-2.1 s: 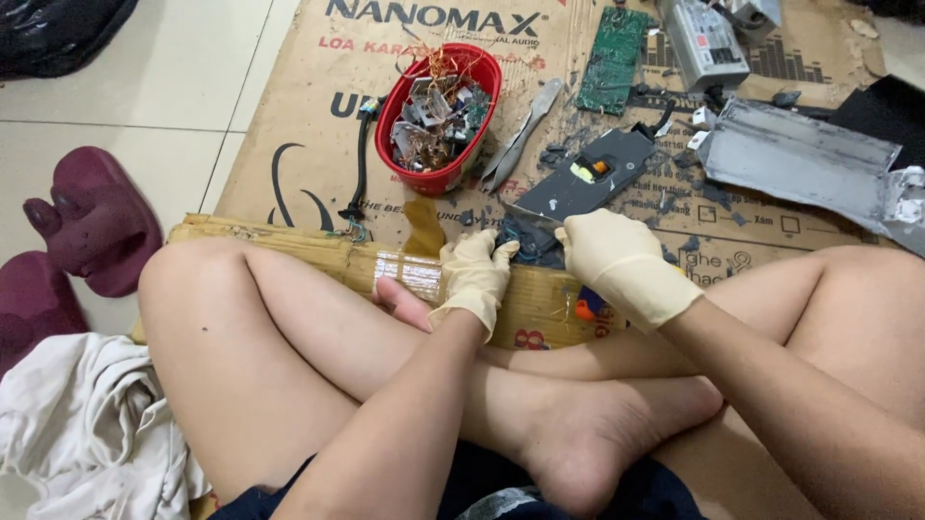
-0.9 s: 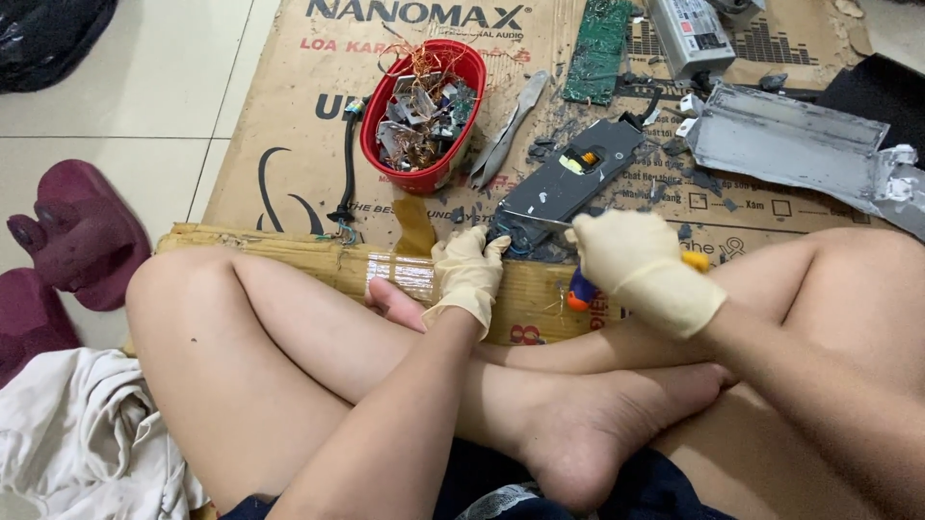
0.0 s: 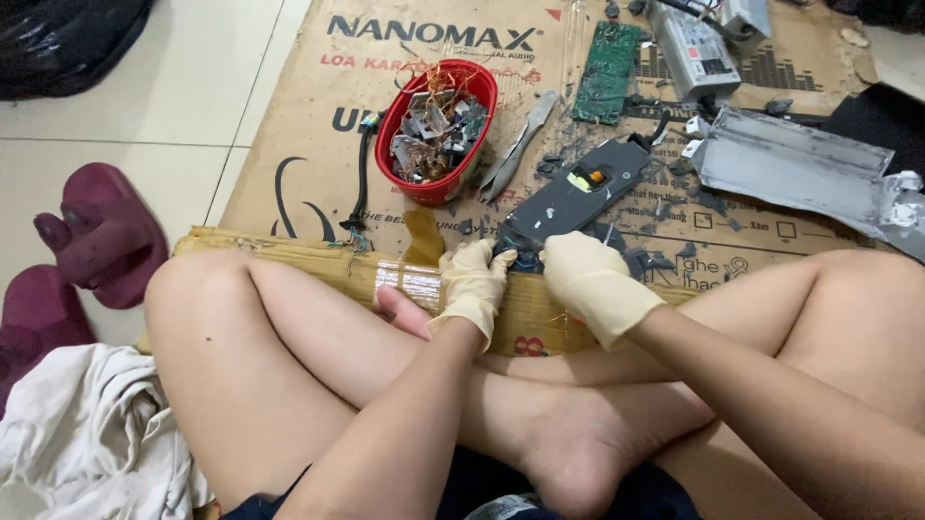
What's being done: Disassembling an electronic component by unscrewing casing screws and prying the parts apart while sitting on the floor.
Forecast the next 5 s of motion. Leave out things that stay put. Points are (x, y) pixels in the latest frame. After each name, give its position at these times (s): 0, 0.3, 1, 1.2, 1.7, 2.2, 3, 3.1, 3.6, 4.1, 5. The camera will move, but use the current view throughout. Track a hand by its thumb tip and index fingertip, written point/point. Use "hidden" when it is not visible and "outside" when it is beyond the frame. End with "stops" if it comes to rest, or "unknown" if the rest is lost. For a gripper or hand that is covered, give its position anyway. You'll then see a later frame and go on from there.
yellow-handled knife: (569, 256) (588, 257) (625, 269) (625, 275) (645, 254) (653, 245) (576, 236) (572, 237) (567, 239) (578, 239) (574, 246)
left hand: (518, 253)/(498, 251) (518, 253)/(500, 255) (475, 213)/(470, 222) (512, 235)/(506, 231) (493, 213)/(489, 212) (515, 238)/(495, 240) (516, 250)/(506, 247) (515, 249)/(505, 246) (516, 245)/(505, 241) stops
right hand: (554, 260)/(559, 272) (565, 253)/(570, 263) (610, 263)/(611, 262) (607, 263)/(606, 274) (645, 231)/(621, 243) (646, 226)/(629, 226) (544, 220)/(556, 231) (540, 224)/(553, 237) (535, 223)/(548, 238) (567, 227)/(563, 247) (544, 232)/(555, 242)

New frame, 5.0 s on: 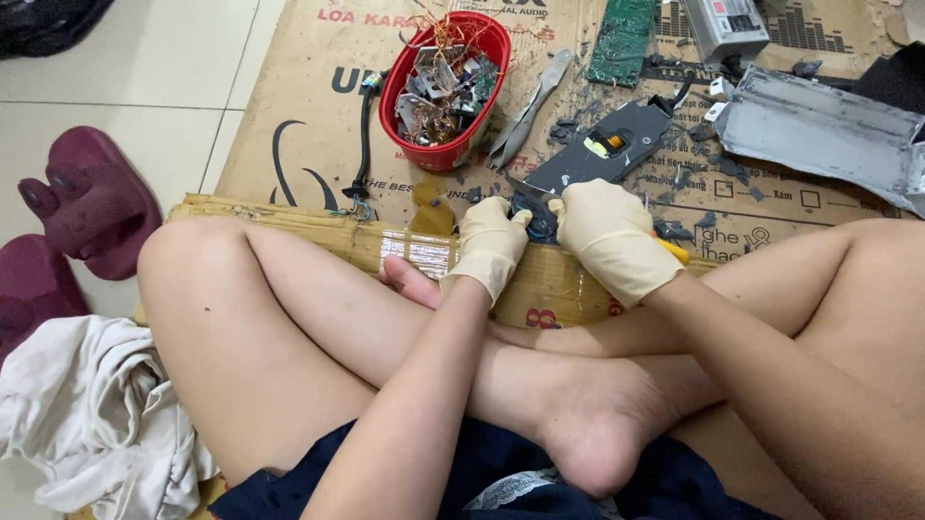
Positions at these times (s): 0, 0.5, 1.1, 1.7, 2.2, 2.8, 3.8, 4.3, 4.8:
yellow-handled knife: (590, 215) (579, 219) (574, 219) (575, 225) (610, 229) (584, 226) (616, 244) (621, 237) (621, 227)
right hand: (559, 201)/(569, 212) (551, 202)/(560, 215) (552, 198)/(560, 213) (552, 211)/(556, 221) (580, 213)/(584, 223) (561, 209)/(573, 225) (586, 237)/(595, 246) (594, 227)/(600, 234) (593, 222)/(595, 220)

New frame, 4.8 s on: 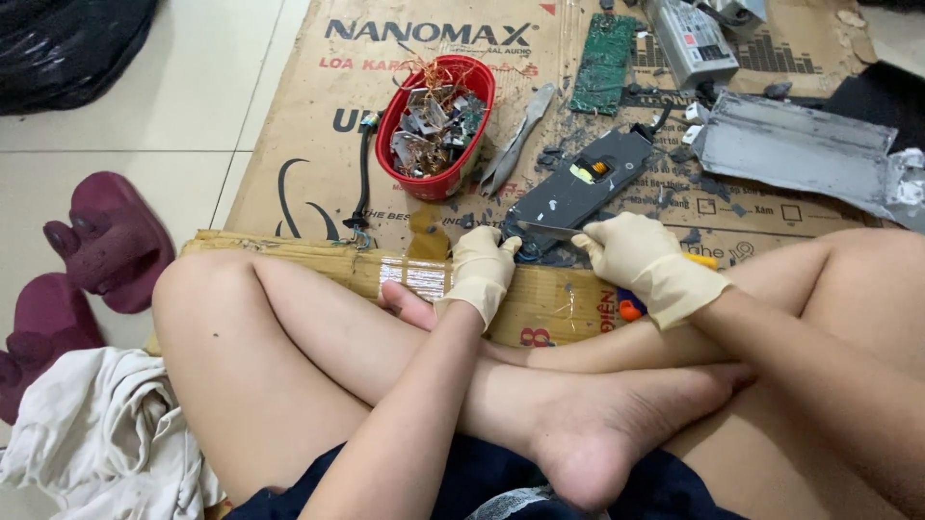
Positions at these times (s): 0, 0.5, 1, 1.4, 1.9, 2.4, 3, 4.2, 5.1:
yellow-handled knife: (611, 243) (603, 250) (609, 246) (590, 254) (579, 247) (619, 248) (601, 253) (600, 231) (668, 205)
left hand: (517, 238)/(504, 238) (517, 239)/(503, 243) (519, 248)/(504, 246) (522, 256)/(504, 248) (520, 252)/(502, 245) (523, 254)/(501, 242) (517, 258)/(499, 245) (542, 231)/(516, 234) (534, 241)/(526, 248)
right hand: (584, 239)/(587, 237) (575, 240)/(580, 246) (575, 251)/(581, 251) (575, 258)/(578, 254) (564, 241)/(564, 260) (590, 246)/(596, 251) (579, 253)/(584, 257) (578, 209)/(585, 240) (668, 165)/(652, 194)

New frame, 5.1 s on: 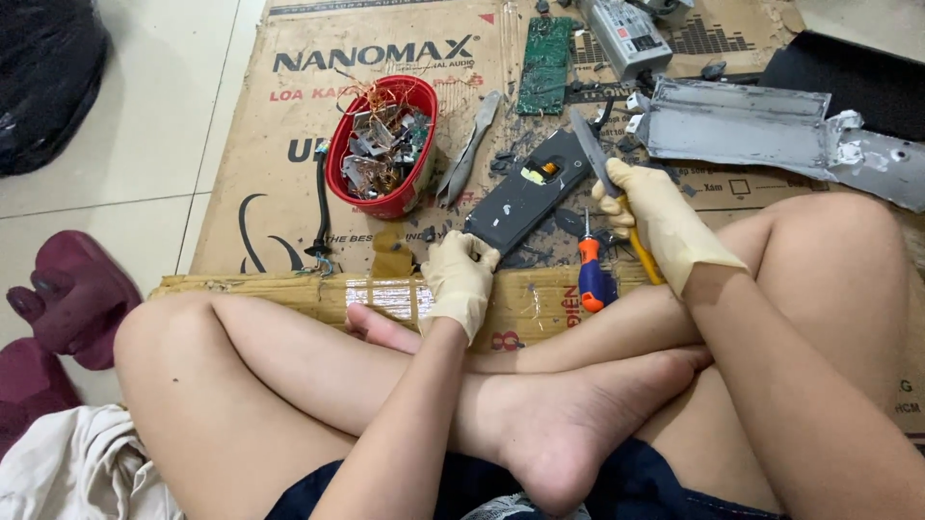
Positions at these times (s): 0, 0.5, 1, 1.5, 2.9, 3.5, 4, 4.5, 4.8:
yellow-handled knife: (614, 196) (611, 192) (564, 213) (593, 236) (593, 241) (578, 238) (582, 245) (590, 229) (588, 217)
left hand: (496, 246)/(489, 254) (427, 206)/(428, 214) (434, 236)/(427, 223) (447, 231)/(448, 252) (471, 250)/(453, 253) (469, 248)/(453, 254) (508, 251)/(488, 272) (507, 257)/(491, 272) (517, 240)/(493, 255)
right hand: (609, 158)/(598, 188) (596, 148)/(590, 180) (523, 219)/(537, 214) (561, 248)/(577, 241) (563, 253)/(567, 250) (558, 251)/(590, 259) (560, 250)/(577, 265) (571, 231)/(603, 254) (570, 224)/(593, 244)

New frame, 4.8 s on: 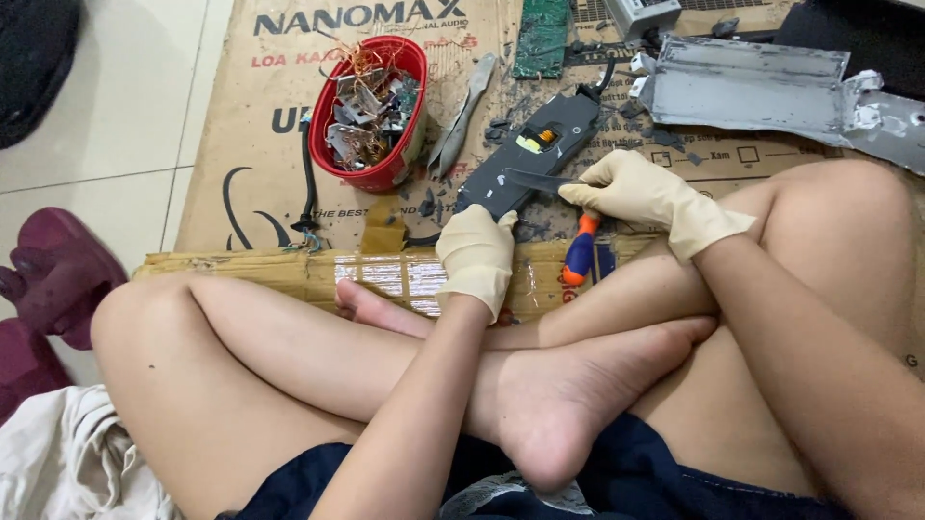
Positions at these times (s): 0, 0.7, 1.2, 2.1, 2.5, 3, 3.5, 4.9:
yellow-handled knife: (590, 192) (591, 193) (587, 187) (615, 202) (617, 206) (613, 216) (605, 217) (624, 210)
left hand: (515, 217)/(490, 233) (497, 233)/(508, 243) (481, 196)/(468, 220) (483, 226)/(461, 224) (489, 235)/(470, 231) (488, 242)/(471, 237) (485, 242)/(470, 237) (483, 232)/(465, 233)
right hand: (571, 199)/(595, 220) (574, 196)/(597, 221) (567, 193)/(576, 191) (554, 207)/(570, 205) (563, 218)/(563, 208) (541, 221)/(546, 217) (534, 217)/(544, 219) (562, 225)/(564, 206)

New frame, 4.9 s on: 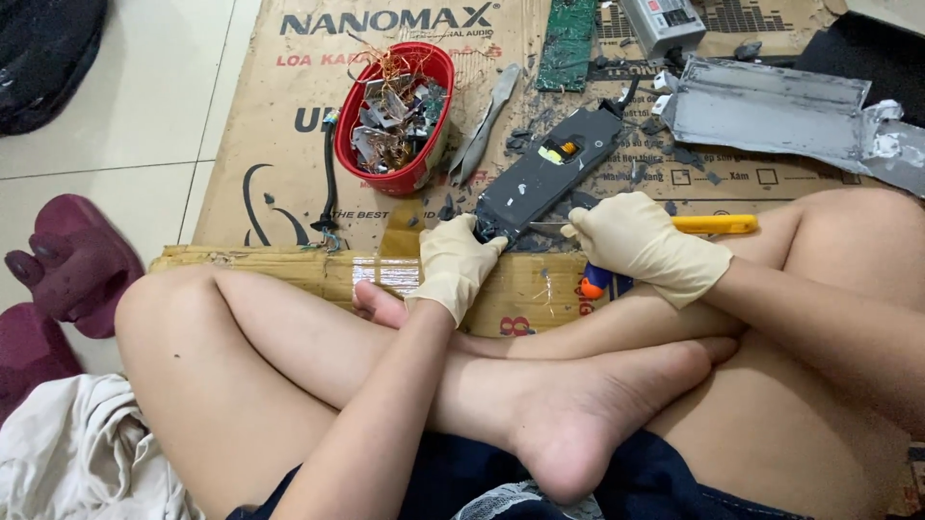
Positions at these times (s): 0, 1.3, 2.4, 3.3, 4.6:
yellow-handled knife: (642, 224) (634, 241) (655, 238) (550, 223) (532, 224)
right hand: (579, 235)/(582, 217) (577, 251)/(577, 232) (670, 254)/(665, 224) (531, 219)/(541, 225) (510, 230)/(513, 241)

